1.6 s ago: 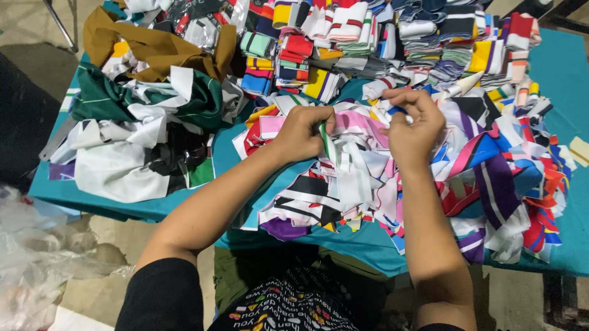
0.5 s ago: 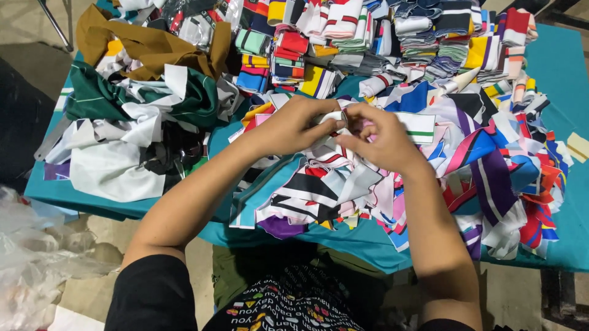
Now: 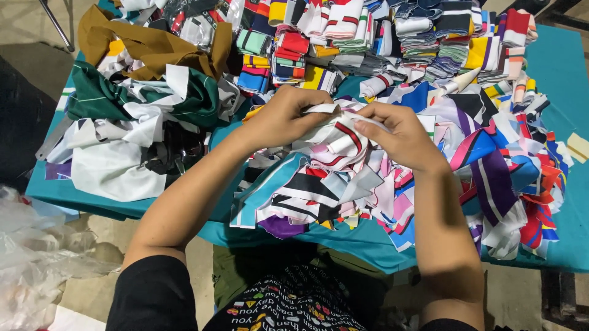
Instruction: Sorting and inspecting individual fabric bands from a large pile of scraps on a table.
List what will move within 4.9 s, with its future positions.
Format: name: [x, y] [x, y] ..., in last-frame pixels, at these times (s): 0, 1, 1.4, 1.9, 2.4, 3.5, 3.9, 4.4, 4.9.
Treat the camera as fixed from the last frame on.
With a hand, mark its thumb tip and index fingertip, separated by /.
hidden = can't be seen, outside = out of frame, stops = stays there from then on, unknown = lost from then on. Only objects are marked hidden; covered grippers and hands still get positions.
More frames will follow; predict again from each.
pink and white fabric band: [342, 115] [347, 113] [347, 109] [347, 116] [351, 114] [357, 147] [356, 136] [347, 130] [363, 123]
white fabric band with green stripe: [308, 133] [317, 129] [316, 129] [325, 132] [320, 134] [327, 133] [331, 133] [308, 117] [324, 132]
left hand: [330, 115]/[336, 119] [337, 111]/[341, 118] [320, 102]/[328, 100] [312, 127]/[315, 120] [323, 118]/[322, 121] [340, 117]/[341, 122] [345, 115]/[347, 115] [317, 92]/[317, 94] [335, 107]/[338, 120]
right hand: [355, 121]/[346, 121] [361, 114]/[356, 117] [366, 109]/[360, 102] [378, 122]/[373, 104] [371, 137]/[369, 129] [376, 133]/[371, 124] [337, 147]/[343, 111] [381, 142]/[367, 141] [368, 120]/[357, 119]

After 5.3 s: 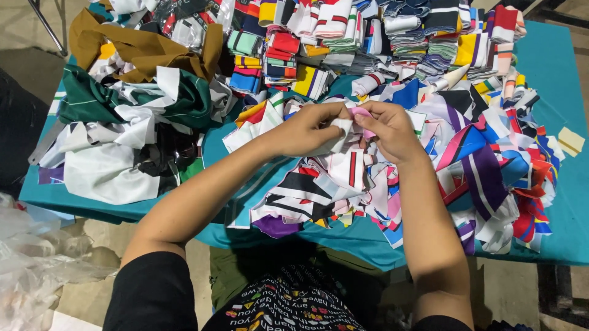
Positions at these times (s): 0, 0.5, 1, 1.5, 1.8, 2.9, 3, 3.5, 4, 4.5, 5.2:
pink and white fabric band: [361, 120] [368, 120] [372, 121] [321, 132] [316, 132] [325, 125] [326, 125] [357, 120] [362, 119] [330, 111] [351, 118]
white fabric band with green stripe: [333, 136] [336, 138] [344, 132] [334, 110] [323, 110] [315, 108] [316, 108] [240, 147] stops
left hand: [347, 127]/[350, 128] [349, 119]/[358, 118] [347, 128]/[359, 107] [301, 109]/[301, 105] [265, 106]/[267, 108] [268, 119]/[278, 115] [277, 139]/[283, 130] [345, 144]/[352, 105] [355, 122]/[358, 111] [338, 106]/[342, 110] [318, 123]/[327, 126]
right hand: [355, 116]/[349, 117] [362, 116]/[356, 110] [357, 122]/[356, 117] [395, 92]/[391, 97] [400, 92]/[397, 100] [380, 94]/[383, 94] [377, 100]/[380, 94] [391, 100]/[393, 91] [370, 112]/[373, 101] [364, 121]/[375, 91] [390, 113]/[387, 98]

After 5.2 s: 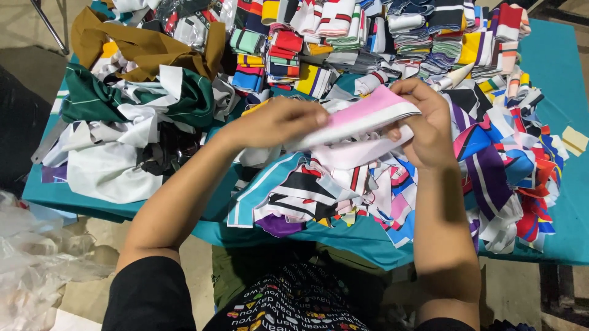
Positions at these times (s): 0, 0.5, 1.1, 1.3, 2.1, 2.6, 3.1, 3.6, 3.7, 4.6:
pink and white fabric band: [354, 118] [350, 133] [358, 112] [350, 108] [324, 116] [302, 120] [330, 155] [324, 153] [334, 153] [331, 138]
left hand: [321, 122]/[330, 125] [359, 131]/[361, 139] [359, 120]/[375, 107] [351, 121]/[360, 90] [316, 116]/[299, 69] [273, 87]/[255, 47] [330, 184]/[338, 128] [306, 172]/[313, 129] [335, 163]/[342, 123] [321, 119]/[328, 117]
right hand: [393, 112]/[390, 97] [365, 134]/[358, 118] [363, 128]/[380, 98] [347, 137]/[350, 117] [328, 147]/[325, 141] [338, 170]/[325, 155] [343, 151]/[332, 151] [337, 141]/[330, 145] [335, 140]/[329, 143] [344, 135]/[342, 132]

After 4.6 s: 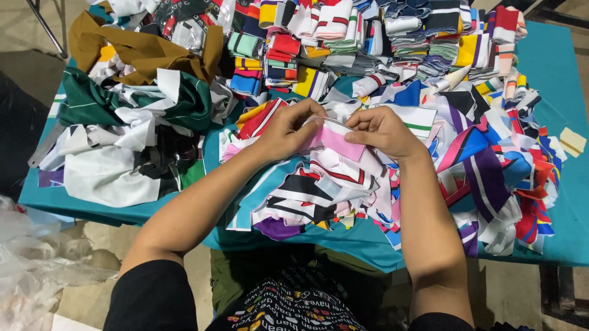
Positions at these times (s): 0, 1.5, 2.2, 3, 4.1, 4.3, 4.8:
pink and white fabric band: [329, 140] [331, 141] [336, 123] [335, 119] [339, 117] [344, 121] [336, 119]
left hand: [320, 121]/[327, 119] [335, 133]/[338, 129] [338, 109]/[347, 113] [343, 114]/[346, 110] [342, 109]/[339, 114] [345, 118]/[344, 124] [344, 116]/[342, 115]
right hand: [343, 136]/[341, 133] [338, 135]/[337, 133] [354, 118]/[351, 109] [351, 108]/[353, 103] [357, 100]/[357, 98] [368, 94]/[369, 95] [354, 104]/[356, 103]

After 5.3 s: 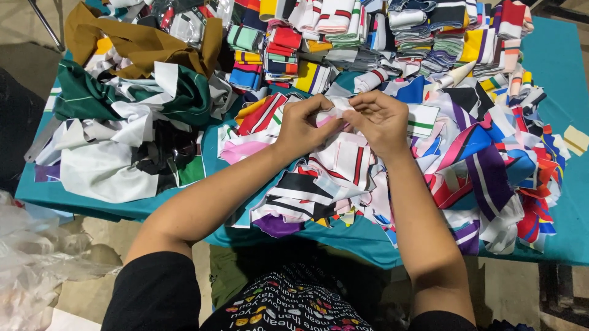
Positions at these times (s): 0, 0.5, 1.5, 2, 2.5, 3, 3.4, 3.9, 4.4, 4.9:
pink and white fabric band: [331, 114] [333, 115] [348, 129] [340, 138] [356, 122] [361, 111] [365, 106] [367, 109] [365, 98] [356, 97]
left hand: [345, 114]/[336, 112] [344, 113]/[337, 111] [319, 153]/[317, 151] [309, 157]/[305, 156] [270, 137]/[261, 138] [272, 115]/[269, 107] [277, 95]/[273, 97] [273, 107]/[277, 106] [270, 62]/[267, 67] [277, 64]/[276, 71]
right hand: [344, 113]/[349, 101] [344, 108]/[348, 103] [398, 94]/[394, 99] [416, 107]/[409, 109] [464, 98]/[460, 99] [471, 98]/[463, 101] [475, 99]/[469, 106] [480, 100]/[478, 98] [466, 101]/[469, 96] [434, 79]/[434, 69]

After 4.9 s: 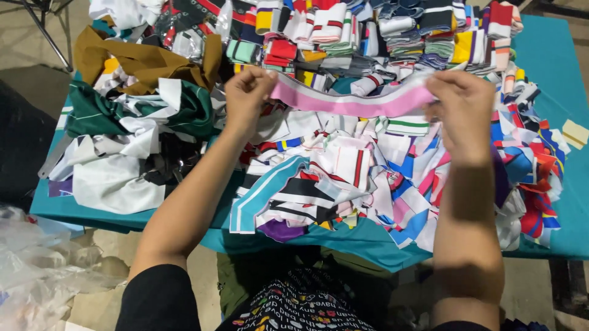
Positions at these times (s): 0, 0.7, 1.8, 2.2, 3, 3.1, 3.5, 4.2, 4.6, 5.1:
pink and white fabric band: [352, 103] [293, 100] [290, 97] [290, 97] [299, 108] [300, 106] [296, 99] [314, 90] [321, 96] [321, 93]
left hand: [275, 75]/[274, 81] [287, 90]/[289, 88] [290, 95]/[291, 89] [283, 89]/[283, 85] [299, 105]/[298, 101] [297, 105]/[298, 101] [276, 88]/[278, 83] [278, 85]/[282, 82] [290, 97]/[294, 88] [283, 90]/[290, 84]
right hand: [426, 82]/[425, 72] [298, 90]/[297, 87] [298, 99]/[291, 96] [298, 82]/[307, 94] [306, 112]/[296, 100] [305, 113]/[299, 103] [313, 105]/[310, 102] [351, 93]/[348, 85] stops

